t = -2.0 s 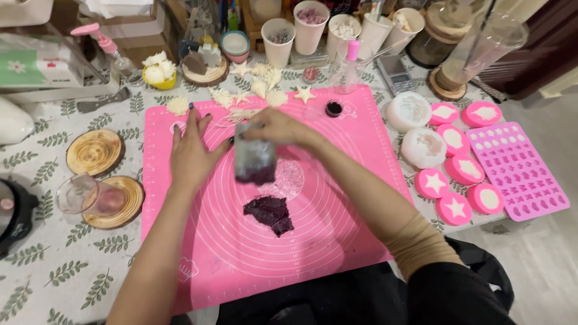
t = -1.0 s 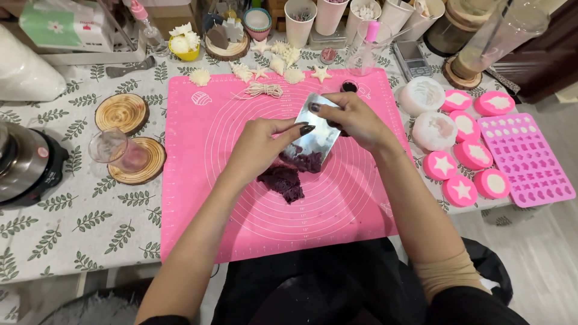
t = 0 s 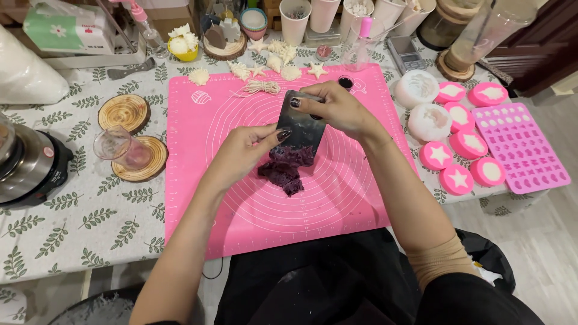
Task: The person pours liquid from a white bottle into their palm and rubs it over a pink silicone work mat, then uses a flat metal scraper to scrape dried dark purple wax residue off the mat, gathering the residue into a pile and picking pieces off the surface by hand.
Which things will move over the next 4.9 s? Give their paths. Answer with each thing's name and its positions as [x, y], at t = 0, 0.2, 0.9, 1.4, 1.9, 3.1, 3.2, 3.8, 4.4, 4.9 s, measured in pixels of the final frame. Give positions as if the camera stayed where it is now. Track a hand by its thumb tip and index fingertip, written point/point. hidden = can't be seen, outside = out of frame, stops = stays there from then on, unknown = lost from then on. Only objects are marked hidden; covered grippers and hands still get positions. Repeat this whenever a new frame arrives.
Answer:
flat metal scraper: [300, 127] [300, 127] [299, 125] [299, 130] [298, 132] [293, 124] [292, 123] [313, 115] [323, 122] [316, 126]
left hand: [282, 135]/[289, 124] [283, 140]/[286, 125] [268, 141]/[269, 115] [273, 147]/[277, 134] [270, 143]/[277, 136] [280, 148]/[288, 160] [280, 149]/[288, 159] [285, 168]/[283, 162] [277, 166]/[279, 161] [274, 159]/[280, 156]
right hand: [296, 103]/[290, 110] [297, 103]/[290, 111] [303, 101]/[299, 110] [309, 103]/[306, 115] [312, 106]/[307, 116] [314, 102]/[306, 110] [314, 102]/[306, 110] [338, 97]/[329, 101] [348, 106]/[338, 109] [343, 108]/[333, 110]

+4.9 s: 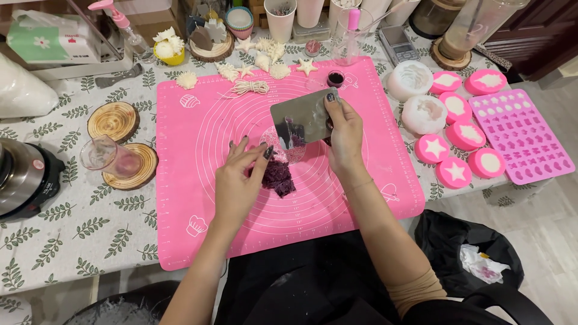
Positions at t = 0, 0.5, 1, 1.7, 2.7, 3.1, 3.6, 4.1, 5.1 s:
flat metal scraper: [305, 119] [307, 119] [309, 122] [307, 123] [306, 129] [299, 131] [289, 129] [289, 120] [315, 129]
left hand: [263, 156]/[269, 152] [265, 164]/[267, 157] [261, 160]/[265, 161] [237, 149]/[261, 149] [240, 176]/[274, 140] [284, 183]/[296, 153] [292, 191]/[300, 158] [274, 179]/[274, 169] [265, 166]/[262, 153]
right hand: [331, 99]/[321, 102] [332, 100]/[323, 107] [333, 102]/[324, 108] [333, 100]/[324, 110] [323, 102]/[317, 112] [314, 104]/[308, 112] [300, 101]/[294, 110] [302, 97]/[296, 106] [337, 106]/[329, 117]

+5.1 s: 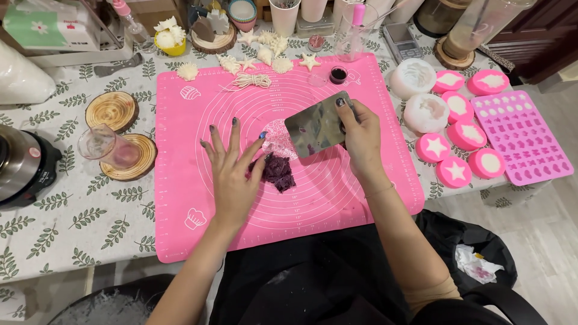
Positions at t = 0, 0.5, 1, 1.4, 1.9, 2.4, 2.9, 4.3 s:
flat metal scraper: [319, 125] [321, 127] [326, 125] [315, 126] [307, 131] [304, 130] [293, 127] [351, 111]
left hand: [267, 160]/[265, 147] [277, 163]/[278, 156] [281, 169]/[273, 143] [302, 185]/[276, 125] [303, 190]/[266, 127] [309, 201]/[287, 137] [298, 203]/[287, 147] [283, 202]/[265, 148]
right hand: [342, 102]/[333, 112] [343, 104]/[333, 112] [350, 103]/[340, 112] [334, 99]/[328, 109] [321, 102]/[317, 112] [320, 100]/[314, 110] [310, 100]/[304, 111] [370, 108]/[379, 85]

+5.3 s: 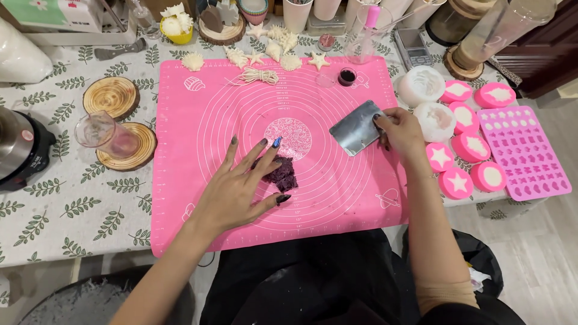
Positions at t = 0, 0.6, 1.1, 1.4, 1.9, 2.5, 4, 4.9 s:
left hand: [284, 200]/[272, 145] [253, 159]/[251, 141] [275, 181]/[278, 163] [284, 198]/[281, 165] [287, 212]/[285, 174] [274, 195]/[251, 160] [277, 202]/[261, 165] [261, 192]/[240, 149]
right hand: [378, 119]/[378, 120] [371, 133]/[374, 123] [357, 160]/[359, 148] [352, 165]/[354, 151] [347, 170]/[349, 156] [289, 217]/[302, 181] [282, 204]/[279, 173] [286, 163]/[268, 155]

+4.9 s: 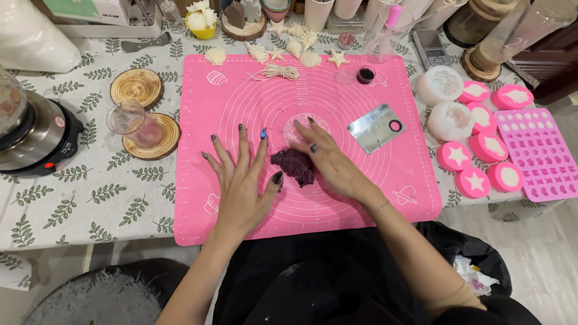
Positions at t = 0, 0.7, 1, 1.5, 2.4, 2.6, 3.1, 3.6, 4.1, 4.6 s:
left hand: [284, 179]/[265, 137] [287, 181]/[270, 141] [286, 181]/[270, 142] [285, 180]/[270, 141] [304, 201]/[296, 161] [307, 204]/[299, 164] [305, 200]/[293, 159] [297, 191]/[298, 160] [297, 191]/[297, 161] [284, 181]/[277, 142]
right hand: [310, 152]/[290, 145] [304, 188]/[295, 160] [299, 193]/[288, 165] [309, 198]/[296, 174] [316, 199]/[307, 172] [317, 202]/[307, 175] [316, 202]/[308, 177] [318, 199]/[306, 176] [320, 202]/[308, 181] [375, 146]/[383, 124]

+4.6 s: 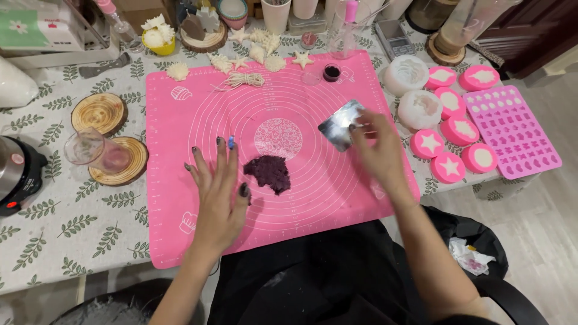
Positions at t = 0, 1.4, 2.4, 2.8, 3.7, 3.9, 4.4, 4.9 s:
flat metal scraper: [347, 125] [314, 133] [279, 176] [283, 174] [292, 160] [287, 170] [311, 147] [289, 153]
left hand: [254, 186]/[243, 148] [176, 163]/[251, 149] [252, 193]/[180, 149] [268, 181]/[175, 146] [263, 185]/[185, 145] [252, 175]/[170, 163] [235, 150]/[199, 124] [210, 173]/[259, 131]
right hand: [345, 139]/[350, 115] [319, 131]/[331, 94] [299, 162]/[306, 138] [304, 155]/[308, 132] [310, 142]/[315, 117] [310, 157]/[318, 135] [330, 136]/[340, 120] [316, 147]/[324, 134]

